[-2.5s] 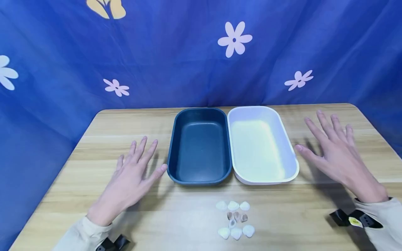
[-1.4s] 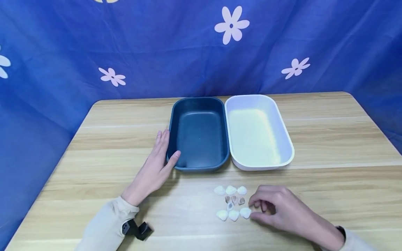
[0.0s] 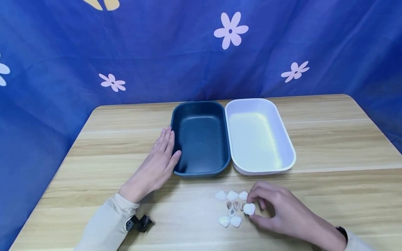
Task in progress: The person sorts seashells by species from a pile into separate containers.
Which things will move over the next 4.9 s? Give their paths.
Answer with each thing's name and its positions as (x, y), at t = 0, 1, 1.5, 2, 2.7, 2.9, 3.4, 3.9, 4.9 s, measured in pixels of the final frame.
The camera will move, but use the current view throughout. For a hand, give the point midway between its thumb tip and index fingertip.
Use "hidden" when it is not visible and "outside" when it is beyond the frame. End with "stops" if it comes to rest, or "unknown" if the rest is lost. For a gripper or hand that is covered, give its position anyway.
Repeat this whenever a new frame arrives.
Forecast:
white ribbed seashell: (249, 208) (220, 156) (207, 148) (200, 146) (204, 149) stops
right hand: (239, 212) (209, 157) (197, 150) (191, 148) (198, 153) (214, 176) (234, 212) (225, 226) (223, 230)

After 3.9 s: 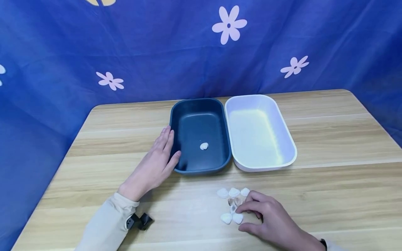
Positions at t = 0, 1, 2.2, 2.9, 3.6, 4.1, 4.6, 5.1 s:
white ribbed seashell: (237, 218) (239, 221) (202, 162) (194, 143) (189, 133) (194, 134) (186, 119) (186, 119)
right hand: (227, 223) (225, 226) (190, 165) (182, 144) (177, 134) (179, 135) (190, 136) (209, 173)

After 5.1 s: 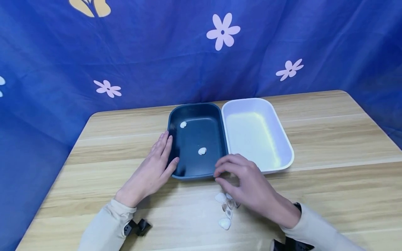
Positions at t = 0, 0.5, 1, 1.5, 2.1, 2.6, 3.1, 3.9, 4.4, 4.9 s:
right hand: (206, 179) (210, 206) (212, 226) (213, 227) (213, 232) (214, 225) (216, 227) (214, 233) (215, 222) (214, 225)

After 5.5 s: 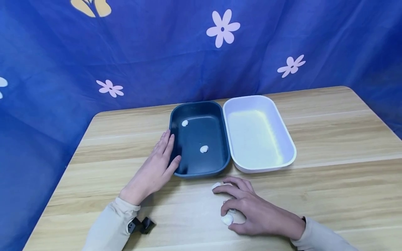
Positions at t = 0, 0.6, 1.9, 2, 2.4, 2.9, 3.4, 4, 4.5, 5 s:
white ribbed seashell: (227, 219) (224, 214) (197, 156) (196, 153) (194, 156) stops
right hand: (217, 224) (212, 217) (185, 158) (185, 156) (181, 153) (179, 151) (210, 180) (237, 196) (237, 201) (235, 206)

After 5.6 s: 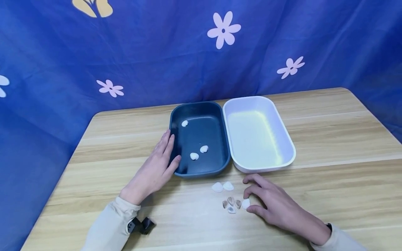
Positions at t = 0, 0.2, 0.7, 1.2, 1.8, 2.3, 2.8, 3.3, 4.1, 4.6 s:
white ribbed seashell: (246, 204) (244, 205) (235, 209) (209, 177) (195, 156) (191, 147) (193, 149) stops
right hand: (235, 206) (234, 208) (223, 211) (199, 180) (185, 157) (181, 148) (182, 148) (185, 152) (199, 172) (219, 189)

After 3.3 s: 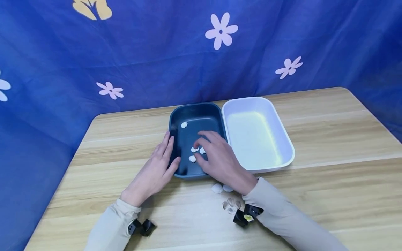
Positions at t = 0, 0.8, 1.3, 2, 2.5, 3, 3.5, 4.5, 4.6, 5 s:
white ribbed seashell: (227, 186) (227, 186) (227, 186) (227, 186) (227, 189) (228, 194) (228, 196) (228, 202) (227, 203) (216, 201)
right hand: (184, 152) (198, 172) (218, 189) (222, 191) (223, 190) (222, 192) (217, 196) (218, 206) (217, 207) (204, 204)

